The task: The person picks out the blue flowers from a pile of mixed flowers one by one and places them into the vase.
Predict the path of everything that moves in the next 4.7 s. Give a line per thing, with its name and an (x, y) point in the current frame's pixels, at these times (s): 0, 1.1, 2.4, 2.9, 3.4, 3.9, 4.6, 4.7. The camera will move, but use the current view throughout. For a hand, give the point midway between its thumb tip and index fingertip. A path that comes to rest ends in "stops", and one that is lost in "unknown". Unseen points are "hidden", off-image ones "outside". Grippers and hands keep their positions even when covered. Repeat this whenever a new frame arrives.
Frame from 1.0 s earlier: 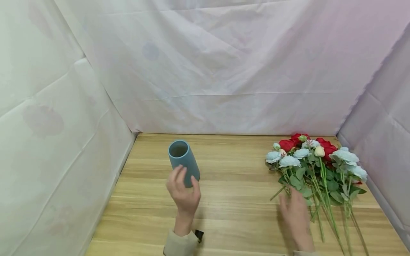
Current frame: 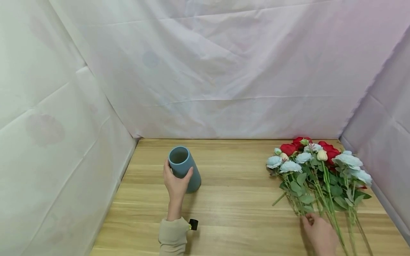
blue ceramic vase: (184, 169) (189, 172) (195, 175) (198, 177) (203, 180) (208, 183) (211, 186) (208, 187)
light blue flower stem: (291, 180) (288, 169) (263, 151) (259, 147) (252, 141) (247, 140) (240, 138) (240, 137)
left hand: (180, 163) (185, 166) (192, 171) (195, 172) (202, 175) (206, 178) (206, 182) (203, 183)
right hand: (306, 221) (299, 207) (273, 188) (267, 185) (260, 180) (257, 178) (250, 176) (250, 175)

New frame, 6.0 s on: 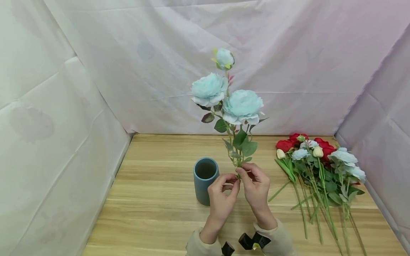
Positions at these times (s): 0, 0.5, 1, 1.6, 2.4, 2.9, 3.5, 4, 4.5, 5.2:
light blue flower stem: (234, 130) (234, 132) (225, 126) (205, 104) (186, 89) (197, 107) (199, 116) (197, 119) (190, 121) (197, 124)
left hand: (239, 181) (237, 182) (231, 180) (219, 163) (206, 147) (207, 156) (207, 163) (206, 165) stops
right hand: (239, 170) (237, 171) (241, 170) (266, 179) (304, 191) (302, 191) (303, 191) (315, 195) (321, 197) (325, 203)

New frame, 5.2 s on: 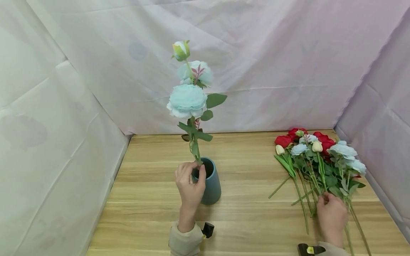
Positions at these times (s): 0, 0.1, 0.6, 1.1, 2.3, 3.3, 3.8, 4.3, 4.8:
light blue flower stem: (192, 123) (193, 124) (194, 135) (188, 141) (200, 147) stops
light blue flower stem: (307, 157) (307, 157) (307, 157) (308, 157) (310, 152) (317, 135) (311, 130) (300, 129) (286, 130)
left hand: (203, 167) (203, 168) (202, 171) (199, 172) (203, 175) (215, 184) (235, 186) (237, 185) (240, 185)
right hand: (325, 198) (325, 197) (323, 193) (322, 192) (323, 184) (316, 169) (304, 164) (293, 163) (279, 165)

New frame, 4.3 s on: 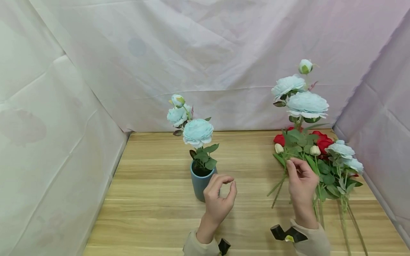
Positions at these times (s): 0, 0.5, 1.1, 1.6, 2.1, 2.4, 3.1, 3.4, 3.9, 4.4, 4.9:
light blue flower stem: (297, 128) (284, 129) (270, 131) (259, 134) (250, 138) (246, 141) (242, 142) (241, 139) (220, 132) (199, 113) (166, 89)
left hand: (234, 182) (237, 182) (240, 182) (243, 181) (243, 183) (242, 182) (240, 184) (241, 185) (229, 180) (216, 165) (198, 147)
right hand: (290, 161) (276, 163) (264, 167) (254, 170) (246, 172) (244, 173) (243, 174) (242, 176) (266, 176) (307, 181) (328, 186)

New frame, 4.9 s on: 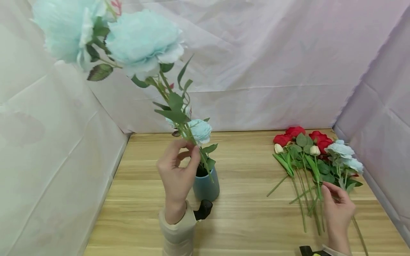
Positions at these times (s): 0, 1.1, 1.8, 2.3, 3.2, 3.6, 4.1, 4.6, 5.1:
light blue flower stem: (163, 90) (171, 107) (185, 124) (191, 130) (191, 138) (189, 148) (187, 153) (188, 155) (182, 158)
left hand: (195, 147) (191, 150) (196, 162) (199, 166) (202, 168) (203, 166) (199, 164) (198, 164) (195, 165)
right hand: (327, 186) (335, 190) (335, 190) (351, 198) (352, 202) (351, 206) (347, 209) (343, 215) (344, 212)

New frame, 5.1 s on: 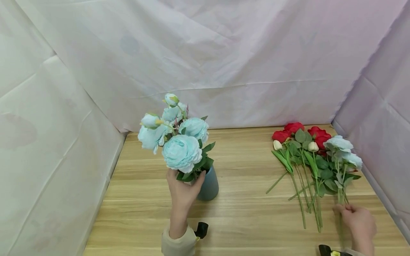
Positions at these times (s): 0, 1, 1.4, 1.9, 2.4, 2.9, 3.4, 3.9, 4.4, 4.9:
light blue flower stem: (340, 164) (341, 131) (332, 122) (325, 116) (315, 112) (306, 113) (293, 115) (291, 116) (293, 114) (298, 111)
left hand: (196, 165) (217, 186) (232, 185) (236, 184) (252, 183) (260, 180) (258, 179) (257, 179) (257, 181) (243, 173)
right hand: (343, 208) (323, 177) (310, 171) (298, 165) (282, 161) (271, 166) (262, 168) stops

